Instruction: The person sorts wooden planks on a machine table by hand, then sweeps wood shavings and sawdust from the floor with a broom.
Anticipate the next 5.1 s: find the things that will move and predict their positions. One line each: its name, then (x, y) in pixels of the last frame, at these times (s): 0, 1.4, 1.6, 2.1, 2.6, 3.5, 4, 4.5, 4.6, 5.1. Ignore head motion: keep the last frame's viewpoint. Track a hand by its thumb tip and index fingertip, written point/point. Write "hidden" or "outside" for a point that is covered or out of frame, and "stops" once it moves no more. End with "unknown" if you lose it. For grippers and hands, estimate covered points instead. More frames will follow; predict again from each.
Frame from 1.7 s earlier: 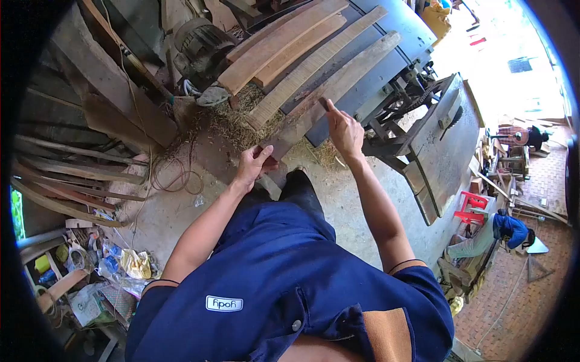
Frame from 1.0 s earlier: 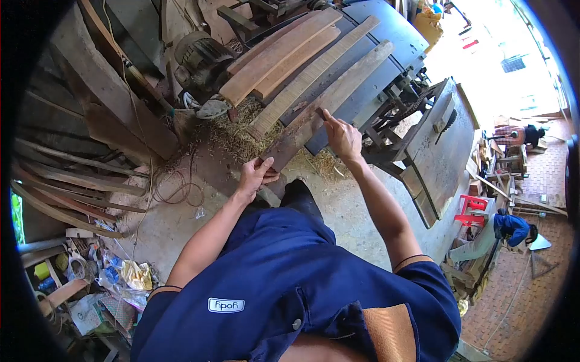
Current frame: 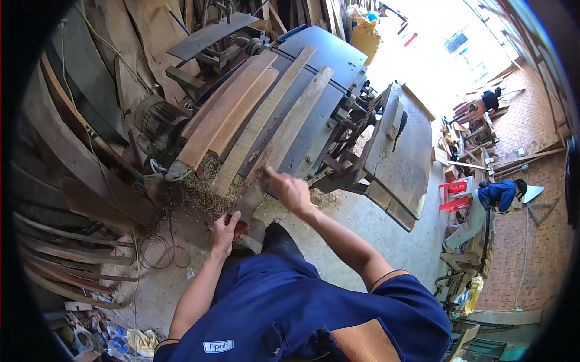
curved pale plank with a dark end: (280, 145) (282, 144) (280, 149) (269, 163) stops
small metal scraper blade: (266, 172) (263, 182) (261, 190) (257, 195) (251, 193) (246, 200) (245, 205) (244, 201) (256, 182) (237, 220)
left hand: (238, 212)/(241, 217) (242, 221)/(243, 220) stops
right hand: (274, 181)/(270, 167) (273, 191)/(269, 174) (274, 197)/(265, 185) (266, 205)/(259, 191) (263, 202)/(255, 190) (259, 210)/(251, 198) (256, 213)/(248, 201) (256, 209)/(250, 197) (265, 191)/(258, 178) (251, 221)/(239, 210)

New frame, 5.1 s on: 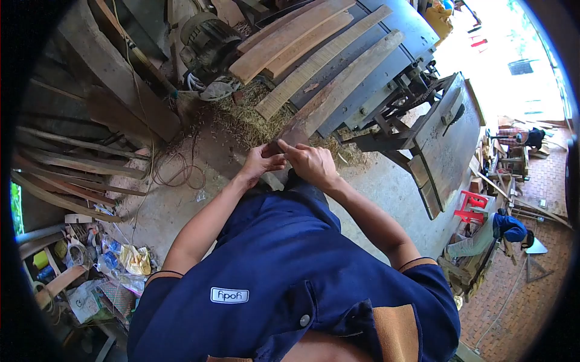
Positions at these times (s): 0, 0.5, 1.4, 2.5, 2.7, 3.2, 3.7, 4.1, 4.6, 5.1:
small metal scraper blade: (278, 147) (324, 109) (299, 129) (293, 131) (325, 117) (337, 88) (328, 94) (335, 86) (325, 95) (307, 113)
left hand: (283, 154)/(282, 152) (283, 151)/(283, 152) (283, 150)/(283, 151) (282, 158)/(283, 153) (263, 162)/(264, 157) (275, 144)/(269, 139) (279, 161)/(264, 124) stops
right hand: (293, 152)/(284, 137) (329, 123)/(328, 108) (312, 141)/(306, 128) (302, 143)/(299, 128) (328, 127)/(327, 112) (341, 97)/(340, 88) (337, 103)/(334, 90) (342, 95)/(338, 85) (330, 105)/(328, 92) (317, 123)/(313, 109)

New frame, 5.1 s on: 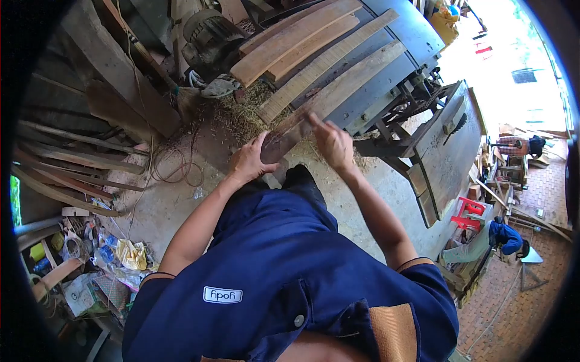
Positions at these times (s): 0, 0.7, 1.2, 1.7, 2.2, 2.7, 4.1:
curved pale plank with a dark end: (328, 98) (329, 98) (325, 101) (320, 106) (323, 105) (331, 99) (363, 73)
small metal scraper blade: (308, 119) (302, 123) (312, 115) (282, 141) (301, 121) (319, 115) (401, 43)
left hand: (278, 167)/(267, 129) (277, 167)/(266, 130) (281, 168)/(265, 132) (274, 174)/(256, 135) (274, 174)/(252, 132) (267, 159)/(255, 129) (350, 98)/(350, 75)
right hand: (318, 129)/(314, 115) (314, 135)/(307, 119) (319, 127)/(315, 111) (294, 149)/(288, 134) (306, 135)/(302, 119) (325, 127)/(322, 110) (404, 50)/(401, 42)

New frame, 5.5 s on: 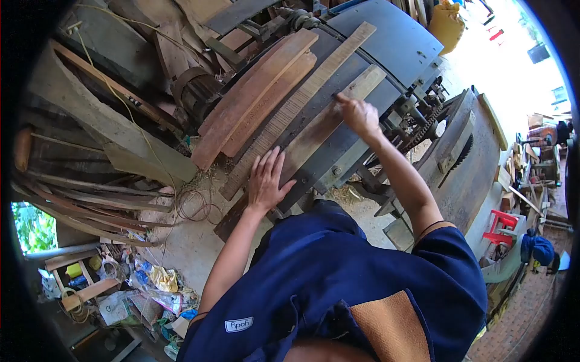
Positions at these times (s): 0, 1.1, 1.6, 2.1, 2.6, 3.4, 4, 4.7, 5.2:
curved pale plank with a dark end: (302, 148) (294, 160) (291, 169) (298, 153) (305, 155) (314, 149) (316, 146) (317, 141) (319, 139)
small metal scraper blade: (337, 98) (322, 121) (308, 142) (330, 126) (351, 130) (346, 128) (357, 113) (343, 113) (353, 106)
left hand: (293, 178)/(284, 151) (281, 191)/(275, 168) (236, 227)/(227, 214) (242, 210)/(230, 207) (253, 215)/(244, 194) (253, 215)/(246, 196) (264, 213)/(261, 192) stops
right hand: (345, 107)/(338, 97) (327, 129)/(322, 119) (318, 147)/(312, 136) (330, 139)/(332, 122) (351, 139)/(354, 126) (351, 141)/(347, 128) (360, 123)/(360, 116) (348, 122)/(347, 111) (357, 112)/(358, 107)

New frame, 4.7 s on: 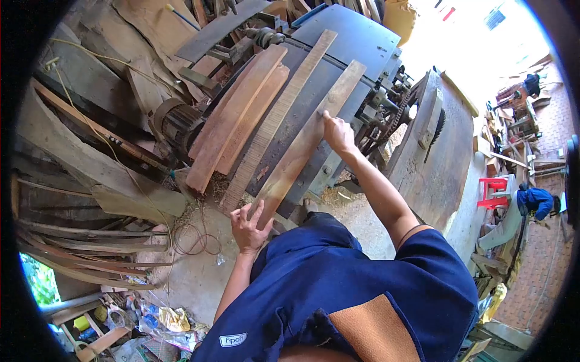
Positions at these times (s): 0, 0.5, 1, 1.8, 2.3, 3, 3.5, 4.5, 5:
curved pale plank with a dark end: (304, 145) (305, 143) (305, 145) (307, 94) (285, 95) (299, 86) (299, 86) (299, 86) hidden
small metal scraper blade: (323, 114) (330, 106) (333, 100) (365, 100) (338, 140) (318, 143) (297, 151) hidden hidden
left hand: (268, 218)/(262, 201) (269, 219)/(263, 202) (269, 218)/(262, 201) (289, 148)/(271, 129) (269, 123)/(270, 106) (290, 177)/(288, 159) (240, 298)/(233, 291) (206, 320)/(208, 318) (176, 315)/(178, 314)
right hand: (329, 121)/(326, 112) (335, 111)/(335, 107) (338, 106)/(337, 101) (367, 108)/(369, 99) (342, 151)/(340, 136) (324, 153)/(320, 138) (289, 152)/(301, 137) (144, 252)/(140, 252) (164, 245)/(164, 244)

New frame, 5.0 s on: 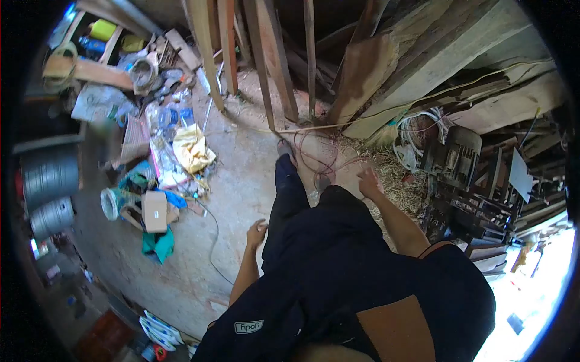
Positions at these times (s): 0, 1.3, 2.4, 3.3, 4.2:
long narrow reddish-brown plank: hidden (307, 102) (345, 76) (288, 99) (277, 129)
left hand: (266, 225)/(263, 220) (285, 137)/(287, 130) (319, 129)/(317, 128) (283, 105)/(284, 113) (154, 166)/(170, 142)
right hand: (360, 184)/(358, 179) (316, 112)/(320, 105) (358, 91)/(360, 83) (358, 121)/(358, 120) (330, 114)/(321, 114)

